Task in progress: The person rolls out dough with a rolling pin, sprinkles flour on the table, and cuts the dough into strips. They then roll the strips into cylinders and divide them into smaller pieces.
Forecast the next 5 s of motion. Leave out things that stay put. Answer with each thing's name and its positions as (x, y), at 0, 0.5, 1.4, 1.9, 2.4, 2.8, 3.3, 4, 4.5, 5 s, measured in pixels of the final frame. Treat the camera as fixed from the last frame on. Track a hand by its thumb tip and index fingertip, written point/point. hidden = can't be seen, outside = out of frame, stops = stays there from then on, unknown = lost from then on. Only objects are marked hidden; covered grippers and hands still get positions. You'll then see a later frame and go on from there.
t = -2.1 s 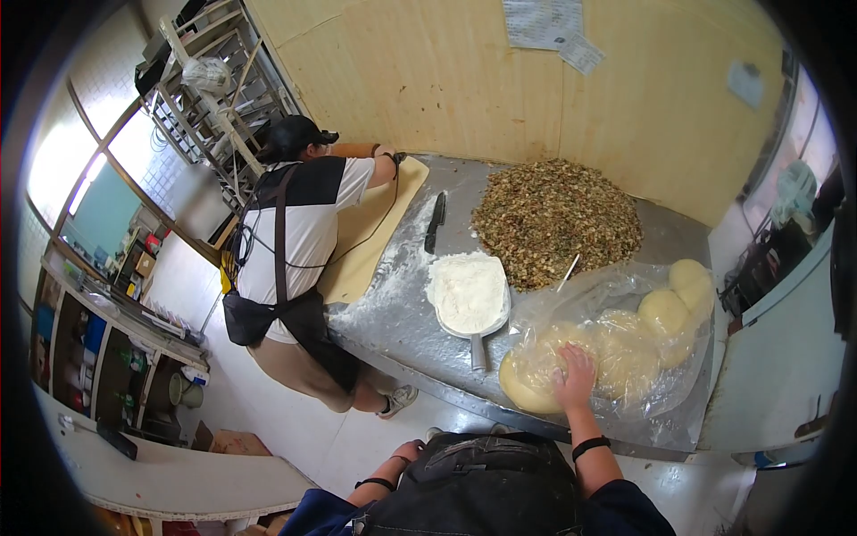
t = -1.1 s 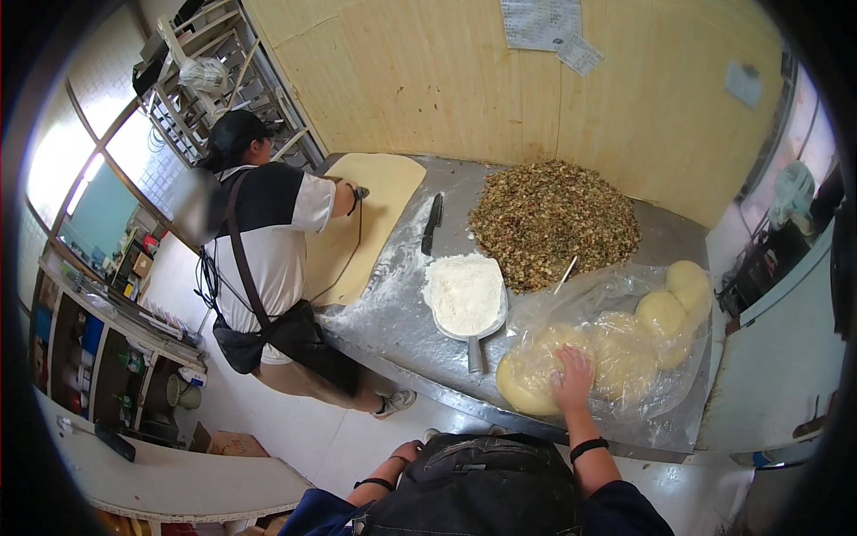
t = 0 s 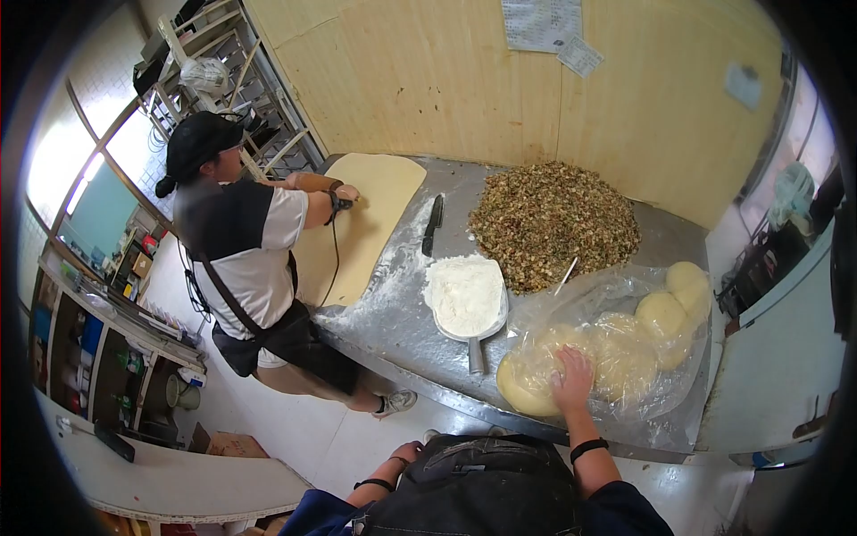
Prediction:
left hand: (427, 454)/(424, 450) (427, 454)/(423, 450) (426, 454)/(423, 449) (426, 453)/(423, 449) (426, 454)/(423, 449) (426, 453)/(423, 449) (427, 453)/(423, 449) (425, 456)/(422, 450) (421, 449)/(421, 445) (424, 377)/(423, 375)

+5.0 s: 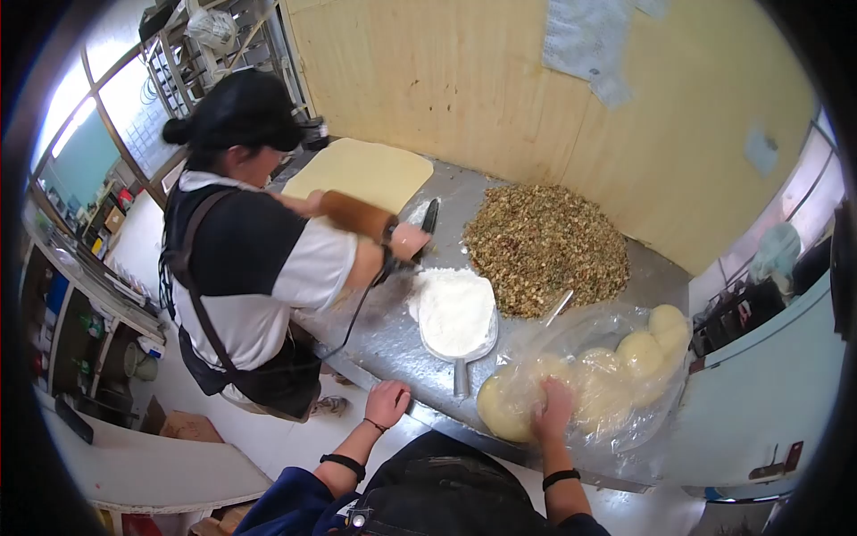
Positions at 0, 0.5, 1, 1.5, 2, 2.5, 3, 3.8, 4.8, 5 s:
metal scoop filled with flour: (458, 320) (458, 320) (458, 320) (458, 320) (458, 320) (468, 325) (475, 344) (470, 356) (512, 313) (558, 327)
left hand: (406, 394)/(404, 391) (425, 387)/(424, 383) (428, 385)/(424, 383) (448, 387)/(440, 386) (403, 342)/(398, 340) (432, 337)/(435, 331) (442, 365)/(441, 352) (441, 378)/(435, 367) (448, 301)/(450, 278) (501, 311)/(502, 283)
right hand: (538, 404)/(545, 385) (538, 401)/(544, 384) (542, 401)/(549, 382) (739, 489)/(751, 473) (611, 426)/(608, 409) (471, 388)/(479, 370) (480, 414)/(486, 391) (488, 425)/(490, 402) (535, 415)/(533, 390) (568, 429)/(572, 405)

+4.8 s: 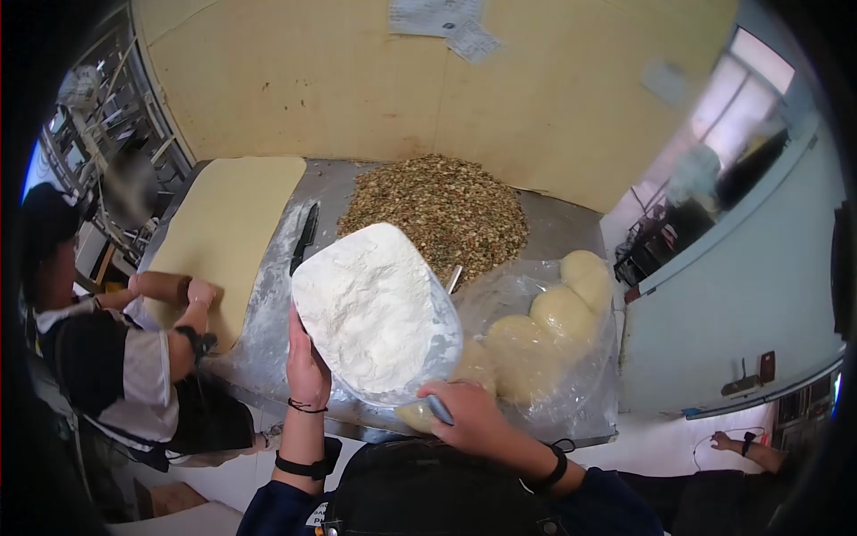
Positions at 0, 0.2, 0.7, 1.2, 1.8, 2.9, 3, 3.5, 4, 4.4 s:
metal scoop filled with flour: (379, 318) (432, 321) (522, 362) (516, 355) stops
left hand: (301, 326)/(304, 297) (352, 326)/(357, 290) (468, 360)/(468, 334) (437, 373)/(439, 350) (329, 376)/(303, 357) (310, 298)/(300, 286) (311, 291)/(304, 279) (319, 293)/(331, 297) (330, 340)/(343, 343) (306, 285)/(315, 282)
right hand: (434, 422)/(424, 396) (475, 431)/(471, 405) (513, 441)/(519, 423) (499, 429)/(508, 412) (531, 425)/(543, 404) (586, 411)/(597, 394) (586, 409)/(597, 393) (571, 397)/(580, 383) (573, 410)/(579, 394) (566, 410)/(573, 394)

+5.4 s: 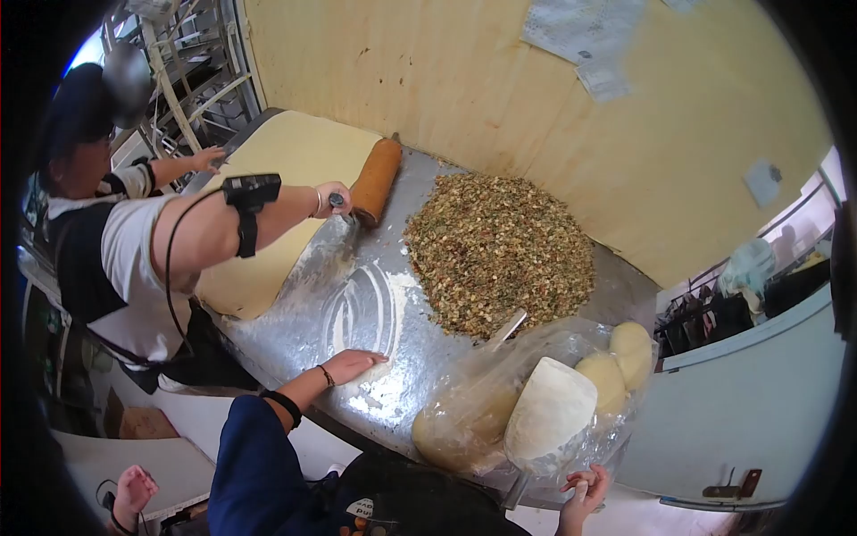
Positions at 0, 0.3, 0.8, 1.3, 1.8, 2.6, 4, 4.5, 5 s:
left hand: (373, 361)/(386, 358) (408, 325)/(406, 300) (426, 300)/(408, 276) (383, 339)/(384, 319) (394, 310)/(402, 293) (332, 342)/(333, 323) (342, 359)/(357, 350) (347, 367)/(356, 353) (352, 363)/(359, 346)
right hand: (585, 478)/(595, 465) (582, 473)/(590, 459) (593, 475)/(596, 465) (588, 471)/(591, 458) (590, 478)/(595, 465) (583, 476)/(587, 459) (536, 495)/(516, 462) (415, 446)/(403, 431) (369, 353)/(372, 339)

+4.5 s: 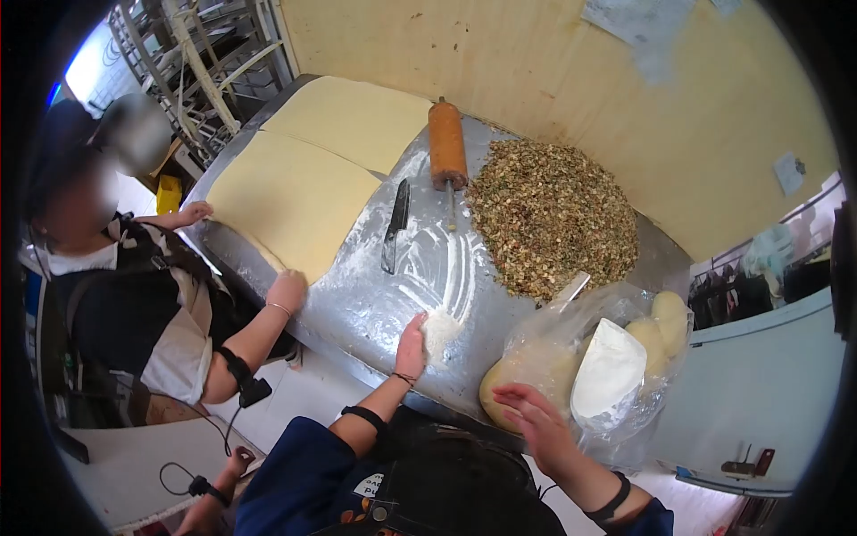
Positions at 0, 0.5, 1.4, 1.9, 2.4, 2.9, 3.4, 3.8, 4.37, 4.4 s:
left hand: (417, 330)/(423, 317) (425, 327)/(429, 308) (409, 300)/(428, 291) (610, 349)/(624, 345) (648, 373)/(650, 361) (602, 357)/(612, 340) (425, 310)/(436, 303) (440, 366)/(453, 359) (402, 331)/(415, 324) (397, 330)/(411, 326)
right hand: (522, 401)/(502, 389) (442, 316)/(442, 301) (457, 307)/(439, 288) (646, 380)/(643, 352) (657, 392)/(652, 372) (640, 356)/(638, 331) (522, 351)/(510, 321) (496, 348)/(488, 327) (416, 359)/(417, 339) (413, 360)/(413, 339)

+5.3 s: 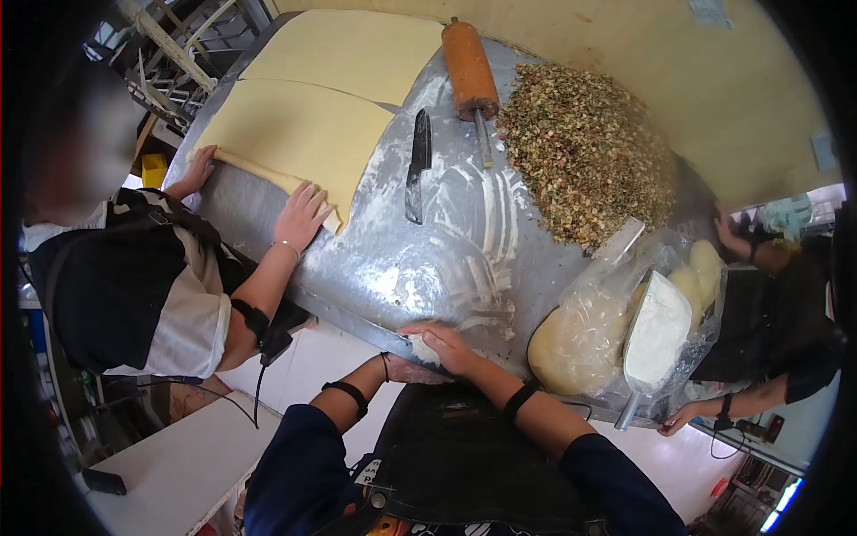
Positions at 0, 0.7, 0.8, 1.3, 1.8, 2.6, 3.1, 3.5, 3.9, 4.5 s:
left hand: (432, 342)/(451, 362) (423, 344)/(439, 361) (422, 344)/(438, 362) (421, 342)/(438, 360) (422, 342)/(438, 360) (412, 333)/(423, 343) (358, 152)/(351, 156) (339, 200)/(328, 196) (508, 316)/(511, 337) (674, 322)/(670, 339)
right hand: (424, 334)/(405, 334) (399, 391)/(386, 358) (396, 392)/(382, 360) (407, 363)/(389, 345) (414, 340)/(394, 333) (398, 387)/(379, 361) (377, 402)/(358, 379) (374, 414)/(356, 379) (486, 429)/(492, 373) (665, 459)/(699, 410)

